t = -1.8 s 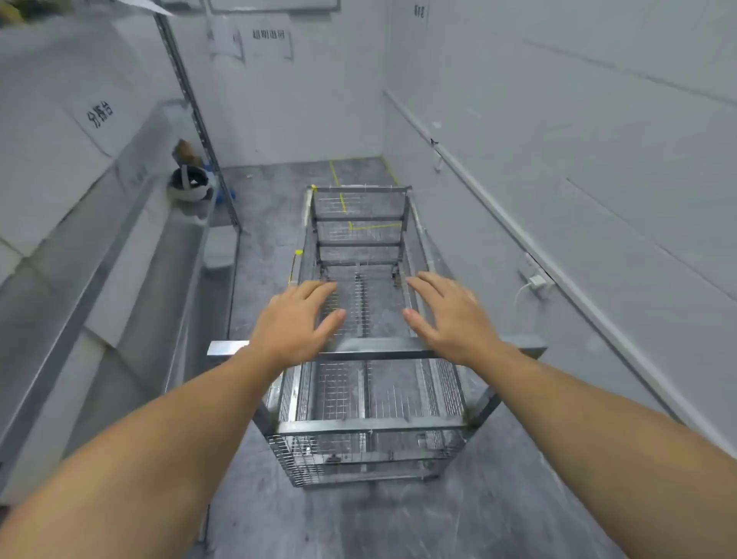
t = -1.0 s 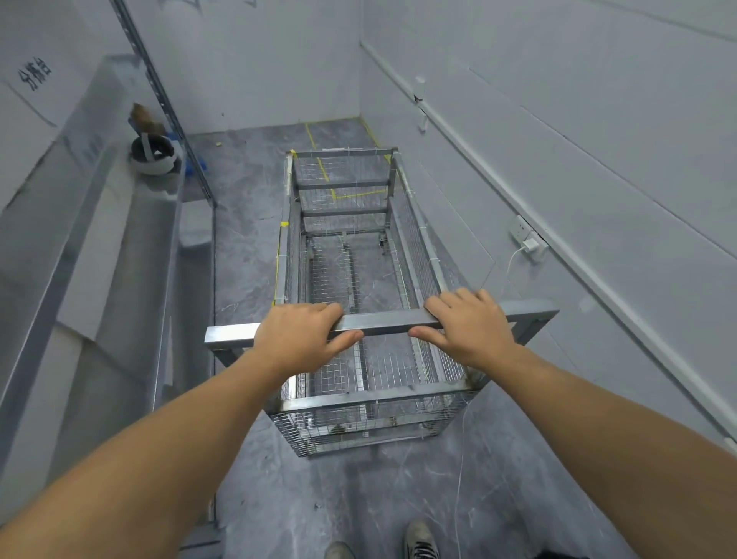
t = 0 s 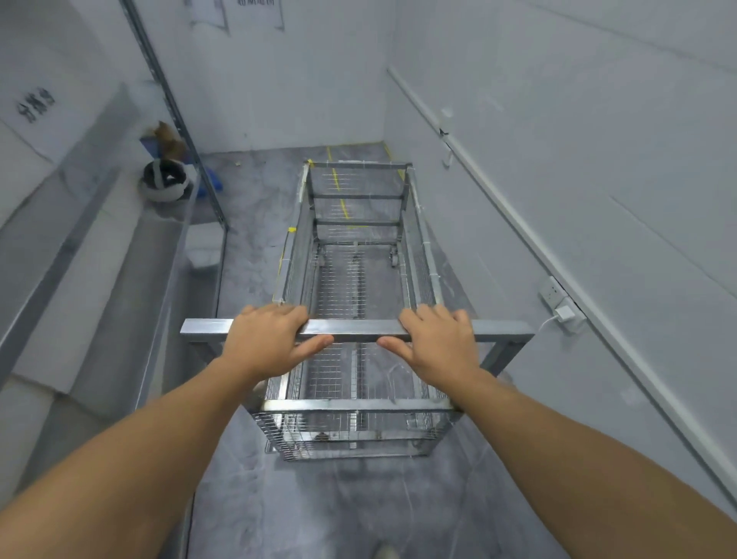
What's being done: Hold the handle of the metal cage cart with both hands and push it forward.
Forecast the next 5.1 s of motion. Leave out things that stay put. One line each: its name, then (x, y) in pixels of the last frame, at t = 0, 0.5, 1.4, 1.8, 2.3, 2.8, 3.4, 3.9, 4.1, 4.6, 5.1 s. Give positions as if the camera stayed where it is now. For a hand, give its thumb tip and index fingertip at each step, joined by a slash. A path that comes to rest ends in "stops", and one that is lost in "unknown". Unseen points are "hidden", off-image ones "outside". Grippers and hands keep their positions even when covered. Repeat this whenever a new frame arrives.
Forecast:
metal wire cage cart: (355, 311) (341, 235) (327, 145) (334, 115) (335, 87) (339, 68) (345, 54) (342, 47) (343, 46) stops
left hand: (331, 336)/(295, 332) (329, 251)/(299, 252) (319, 154)/(300, 155) (324, 123)/(308, 125) (329, 92)/(316, 96) (334, 74)/(322, 76) (337, 56)/(326, 62) (339, 52)/(327, 55) (343, 50)/(331, 55) (345, 51)/(333, 56) (338, 51)/(326, 54)
right hand: (381, 336)/(407, 327) (369, 252)/(394, 256) (349, 159)/(369, 164) (350, 128)/(366, 134) (351, 96)/(366, 104) (353, 75)/(366, 84) (355, 65)/(366, 70) (356, 55)/(367, 61) (361, 57)/(372, 60) (361, 56)/(372, 60) (354, 55)/(364, 60)

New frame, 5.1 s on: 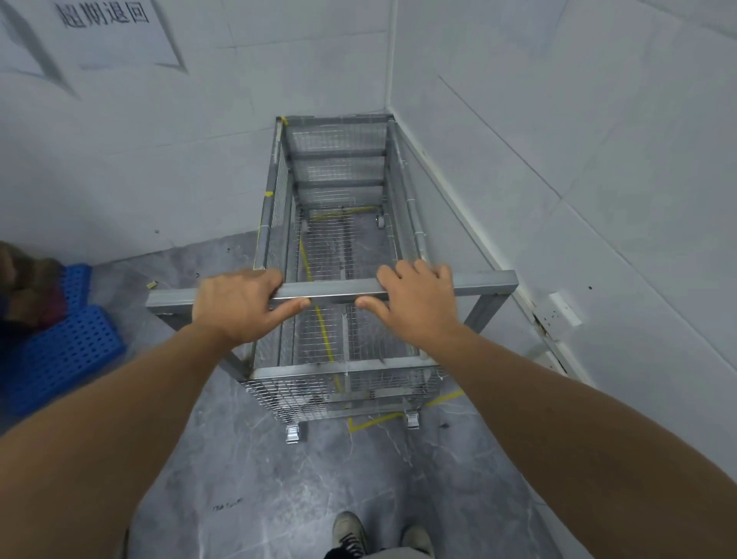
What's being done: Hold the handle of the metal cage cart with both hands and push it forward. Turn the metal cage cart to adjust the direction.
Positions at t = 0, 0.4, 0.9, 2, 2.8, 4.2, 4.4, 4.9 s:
metal wire cage cart: (341, 272) (329, 276) (334, 276) (333, 276) (280, 278) (292, 279) (289, 280) (251, 276)
left hand: (308, 300)/(269, 295) (310, 297)/(274, 294) (310, 300)/(274, 295) (306, 300)/(273, 295) (255, 302)/(227, 295) (256, 301)/(227, 294) (256, 300)/(229, 294) (240, 303)/(260, 278)
right hand: (359, 297)/(386, 286) (363, 293)/(391, 283) (363, 292)/(392, 283) (361, 294)/(390, 284) (297, 297)/(331, 287) (295, 297)/(330, 288) (294, 297)/(329, 288) (297, 297)/(332, 280)

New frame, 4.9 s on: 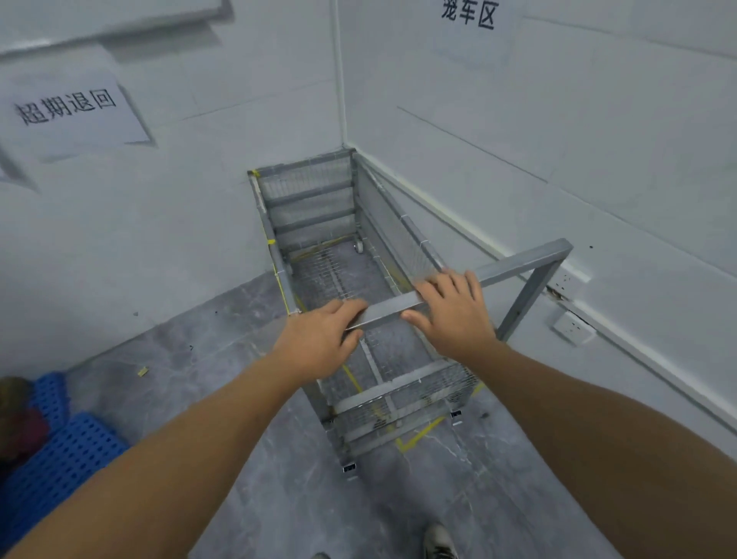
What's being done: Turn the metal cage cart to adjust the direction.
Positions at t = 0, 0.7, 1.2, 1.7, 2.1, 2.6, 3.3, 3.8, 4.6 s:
metal wire cage cart: (355, 302) (331, 299) (332, 285) (336, 282) (357, 266) (332, 263) (328, 243) (355, 230) (403, 235)
left hand: (361, 326)/(367, 300) (334, 335)/(348, 310) (344, 324)/(357, 306) (357, 322)/(367, 304) (403, 307)/(411, 289) (386, 321)/(397, 292) (395, 315)/(406, 295) (443, 290)/(450, 273) (470, 272)/(474, 254)
right hand: (404, 308)/(418, 288) (412, 285)/(458, 276) (420, 281)/(468, 272) (428, 276)/(474, 266) (465, 260)/(507, 249) (444, 272)/(477, 271) (441, 271)/(472, 271) (478, 248)/(500, 251) (494, 222)/(517, 238)

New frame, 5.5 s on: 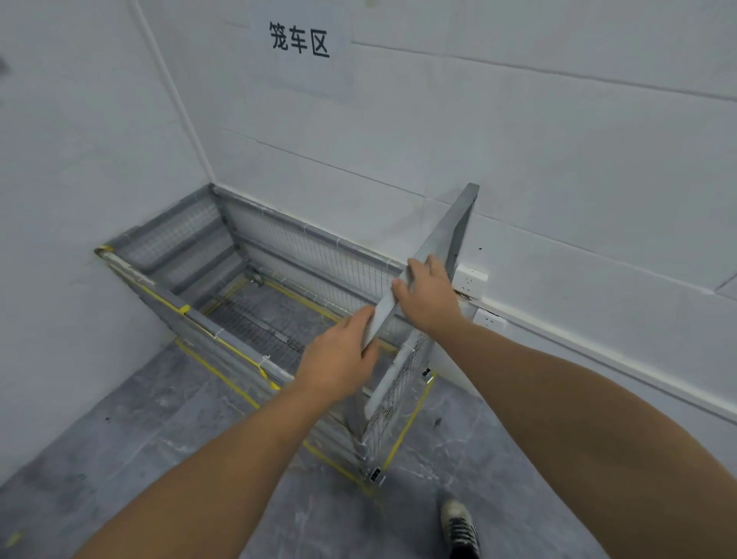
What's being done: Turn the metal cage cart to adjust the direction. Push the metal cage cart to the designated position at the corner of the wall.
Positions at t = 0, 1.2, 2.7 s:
metal wire cage cart: (290, 320) (399, 273) (408, 270)
left hand: (376, 337)/(371, 304) (416, 276)/(392, 291) (414, 275)/(379, 294)
right hand: (396, 278)/(410, 266) (436, 246)/(430, 237) (427, 253)/(417, 238)

